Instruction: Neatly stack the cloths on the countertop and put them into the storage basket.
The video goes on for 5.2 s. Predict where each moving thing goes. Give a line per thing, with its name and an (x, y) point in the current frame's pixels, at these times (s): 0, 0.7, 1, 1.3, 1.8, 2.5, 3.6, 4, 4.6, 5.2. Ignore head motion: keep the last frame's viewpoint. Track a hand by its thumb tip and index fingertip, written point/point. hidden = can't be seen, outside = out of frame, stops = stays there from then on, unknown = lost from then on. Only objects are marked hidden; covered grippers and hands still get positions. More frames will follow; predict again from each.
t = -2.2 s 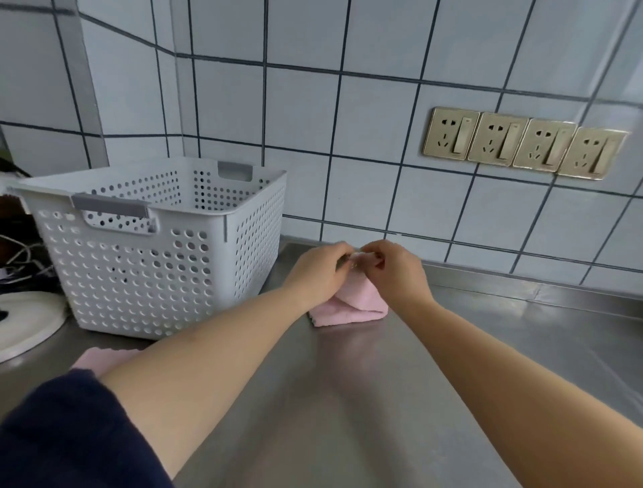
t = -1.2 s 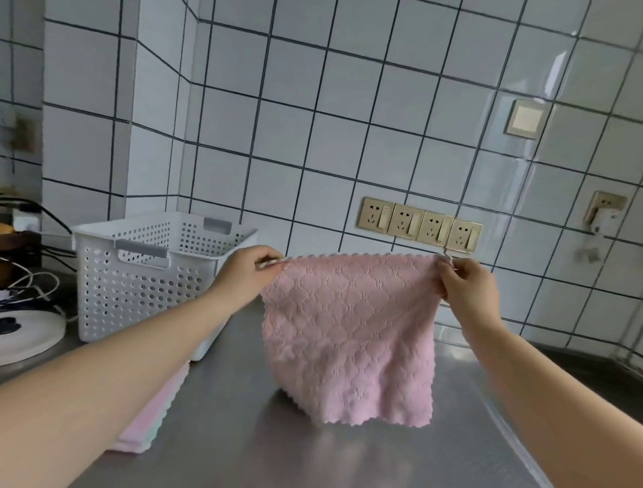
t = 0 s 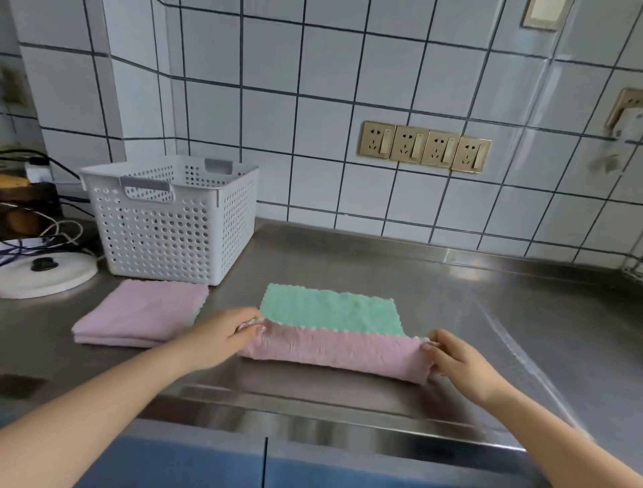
pink cloth with green backing: (335, 337) (336, 338) (334, 337) (333, 339) (334, 337) (325, 333) (305, 373) (312, 326) (318, 331) (320, 329)
left hand: (262, 326)/(265, 332) (272, 297)/(264, 304) (276, 297)/(265, 303) (275, 295)/(268, 286) (315, 333)/(311, 308) (325, 381)/(326, 378) (232, 415)/(286, 381) (279, 313)/(261, 331) (290, 306)/(289, 301) (290, 295)/(289, 298)
right hand: (424, 346)/(427, 358) (405, 314)/(407, 323) (401, 314)/(404, 320) (397, 304)/(397, 299) (346, 333)/(349, 318) (344, 318)/(332, 320) (351, 430)/(320, 388) (346, 318)/(362, 335) (347, 312)/(346, 316) (353, 300)/(357, 299)

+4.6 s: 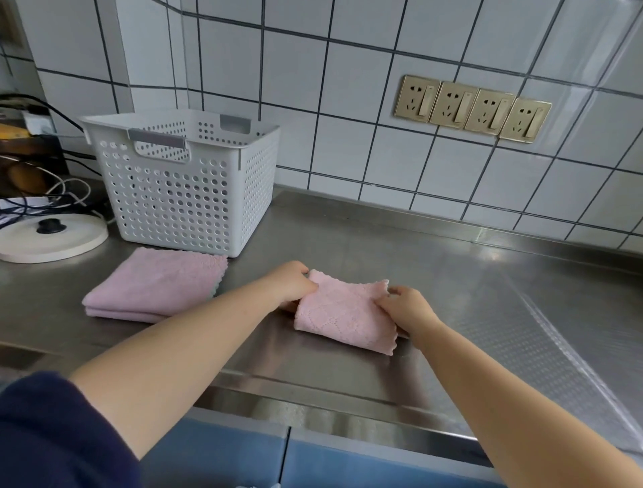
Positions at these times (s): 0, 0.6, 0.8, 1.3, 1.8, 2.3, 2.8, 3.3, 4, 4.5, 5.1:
pink cloth with green backing: (346, 312) (347, 310) (346, 312) (347, 316) (346, 316) (346, 312) (274, 279) (167, 264) (174, 281) (173, 274) (176, 273)
stack of folded pink cloths: (158, 284) (158, 284) (158, 284) (158, 284) (158, 284) (158, 284) (158, 284) (158, 284) (158, 284) (158, 284) (155, 314)
left hand: (316, 284)/(314, 278) (316, 272)/(314, 275) (320, 266)/(313, 261) (341, 294)/(340, 281) (339, 299)/(342, 277) (305, 302)/(311, 287) (230, 270)/(245, 246) (119, 257)/(136, 233) (169, 259)/(184, 241) (148, 258)/(161, 238) (142, 265)/(150, 270)
right hand: (379, 294)/(377, 298) (385, 280)/(388, 280) (383, 281)/(386, 279) (356, 292)/(351, 276) (350, 305)/(354, 288) (378, 312)/(377, 300) (312, 286)/(308, 268) (208, 261)/(207, 245) (180, 261)/(187, 238) (183, 267)/(215, 256) (200, 277)/(232, 263)

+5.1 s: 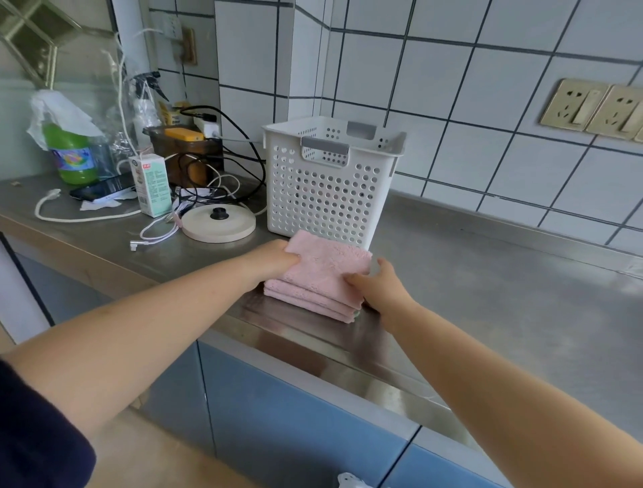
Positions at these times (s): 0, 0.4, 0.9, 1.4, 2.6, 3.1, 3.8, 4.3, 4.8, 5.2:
pink cloth with green backing: (323, 266) (420, 265) (485, 240) (517, 169) (347, 126) (342, 152) (335, 148) (343, 131) (340, 153) (344, 143)
stack of folded pink cloths: (311, 300) (414, 301) (479, 267) (519, 196) (339, 140) (336, 166) (330, 160) (337, 161) stops
left hand: (299, 255)/(300, 260) (390, 262)/(393, 256) (461, 238)/(462, 235) (483, 170)/(485, 165) (322, 130)/(334, 125) (321, 152)/(324, 157) (334, 187)/(321, 193) (345, 131)/(340, 132) (335, 156)/(329, 150) (338, 145)/(338, 144)
right hand: (347, 273)/(369, 263) (442, 268)/(448, 257) (502, 246)/(509, 241) (534, 181)/(540, 183) (367, 140)/(371, 143) (361, 165)/(371, 168) (355, 145)/(357, 168) (364, 152)/(375, 157) (344, 161)/(361, 161) (361, 145)/(372, 144)

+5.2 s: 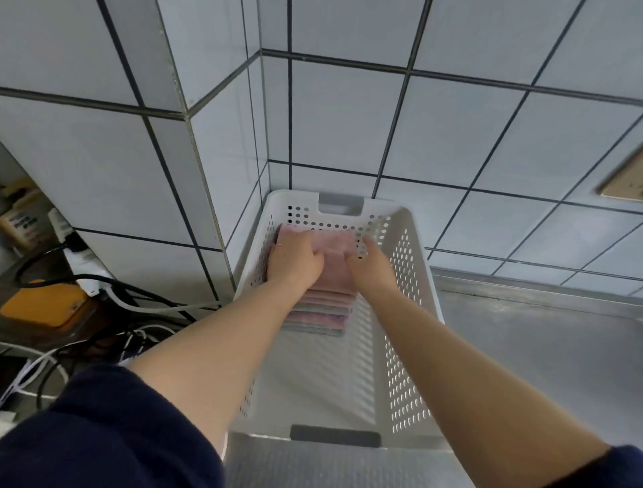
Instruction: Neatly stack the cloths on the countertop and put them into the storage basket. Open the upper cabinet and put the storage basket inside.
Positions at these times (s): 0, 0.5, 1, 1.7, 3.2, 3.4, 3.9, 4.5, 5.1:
pink cloth with green backing: (327, 257) (306, 269) stops
left hand: (315, 249)/(311, 234) (404, 288)/(387, 256) outside unknown
right hand: (351, 252)/(363, 233) (439, 289)/(439, 258) outside unknown

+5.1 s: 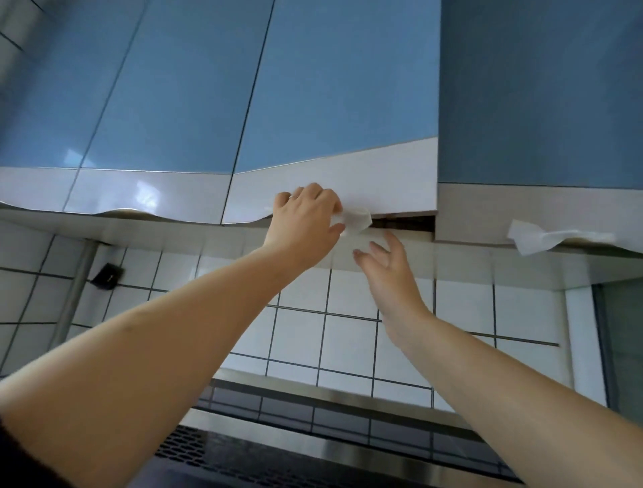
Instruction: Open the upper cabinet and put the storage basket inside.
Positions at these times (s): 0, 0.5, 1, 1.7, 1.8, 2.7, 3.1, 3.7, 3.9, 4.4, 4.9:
blue upper cabinet door: (344, 111) (269, 9) outside outside outside (103, 129) stops
left hand: (343, 216)/(337, 198) (275, 171)/(250, 164) (119, 140)/(121, 138) (94, 154)/(86, 154) (82, 174)/(78, 156) unknown
right hand: (356, 246)/(381, 223) (235, 205)/(266, 146) (48, 180)/(104, 119) (62, 196)/(94, 128) (70, 195)/(106, 130) unknown

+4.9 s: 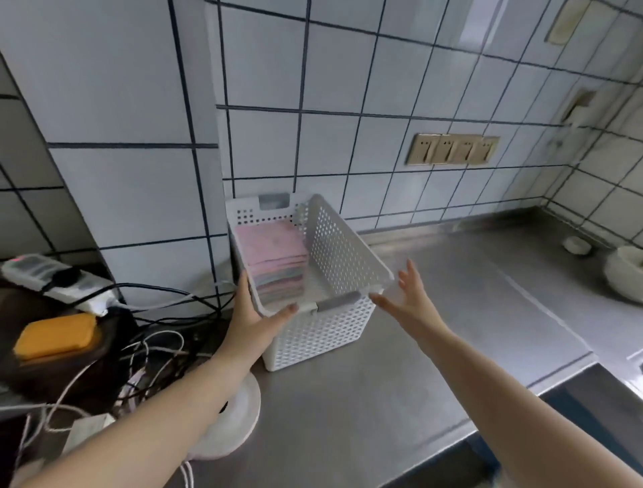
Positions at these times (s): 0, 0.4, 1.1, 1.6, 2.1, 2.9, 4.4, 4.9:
pink cloth with green backing: (270, 241) (270, 241) (298, 243) (350, 285) outside hidden hidden hidden
stack of folded pink cloths: (276, 266) (276, 266) (301, 267) (343, 323) outside hidden hidden hidden
white perforated storage basket: (304, 282) (305, 278) (332, 286) (388, 356) outside hidden hidden hidden
left hand: (301, 307)/(268, 267) (300, 328)/(273, 283) (312, 335)/(292, 297) (315, 429)/(316, 347) outside unknown
right hand: (368, 296)/(404, 259) (360, 308)/(363, 272) (378, 316)/(383, 288) (435, 454)/(462, 411) unknown

